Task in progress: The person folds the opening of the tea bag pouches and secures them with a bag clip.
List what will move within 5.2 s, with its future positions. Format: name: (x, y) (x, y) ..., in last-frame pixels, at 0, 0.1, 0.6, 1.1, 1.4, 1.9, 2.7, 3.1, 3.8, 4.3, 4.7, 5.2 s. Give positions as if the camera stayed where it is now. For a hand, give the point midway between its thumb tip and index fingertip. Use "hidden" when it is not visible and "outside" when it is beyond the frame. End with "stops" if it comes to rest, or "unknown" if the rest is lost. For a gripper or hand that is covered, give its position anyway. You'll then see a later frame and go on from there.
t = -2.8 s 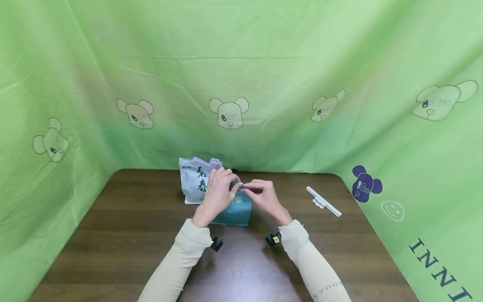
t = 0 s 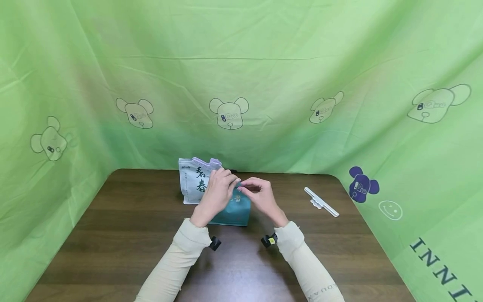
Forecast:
right hand: (252, 187) (251, 187) (252, 188) (253, 189) (252, 188) (253, 187) (256, 191) (257, 191) (257, 191) (258, 191) (261, 192) (283, 191)

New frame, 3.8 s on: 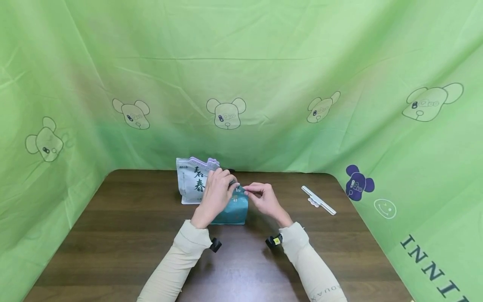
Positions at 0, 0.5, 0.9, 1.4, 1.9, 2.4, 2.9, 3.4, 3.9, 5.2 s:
white bag clip: (318, 200) (318, 200) (318, 200) (318, 200) (318, 200) (317, 199) (314, 201) (315, 201) (315, 200) (293, 195)
right hand: (256, 191) (256, 192) (259, 192) (281, 191) (309, 190) (323, 201) (322, 204) (322, 203) (326, 203) (303, 194)

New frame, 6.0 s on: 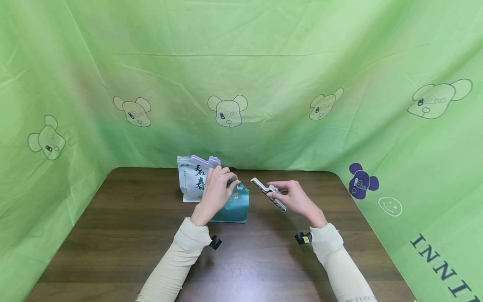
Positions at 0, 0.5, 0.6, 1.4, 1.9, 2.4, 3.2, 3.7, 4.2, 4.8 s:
white bag clip: (269, 194) (262, 190) (262, 190) (260, 193) (256, 193) (255, 193) (249, 189) (248, 188) (247, 188) (244, 185)
left hand: (252, 181) (251, 181) (251, 181) (252, 182) (252, 181) (251, 180) (248, 177) (248, 176) (247, 175) (244, 171)
right hand: (281, 190) (275, 188) (275, 188) (274, 190) (271, 191) (269, 190) (262, 186) (261, 185) (261, 185) (258, 181)

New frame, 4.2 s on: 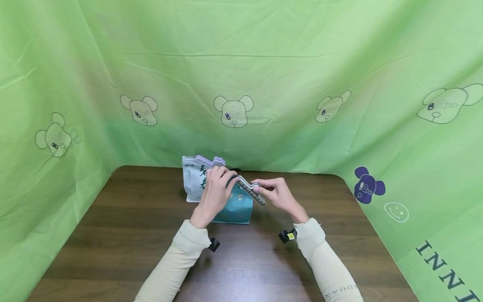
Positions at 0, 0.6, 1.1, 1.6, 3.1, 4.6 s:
white bag clip: (251, 190) (249, 187) (248, 187) (245, 182) stops
right hand: (266, 186) (263, 183) (263, 183) (259, 179) (258, 178) (253, 183)

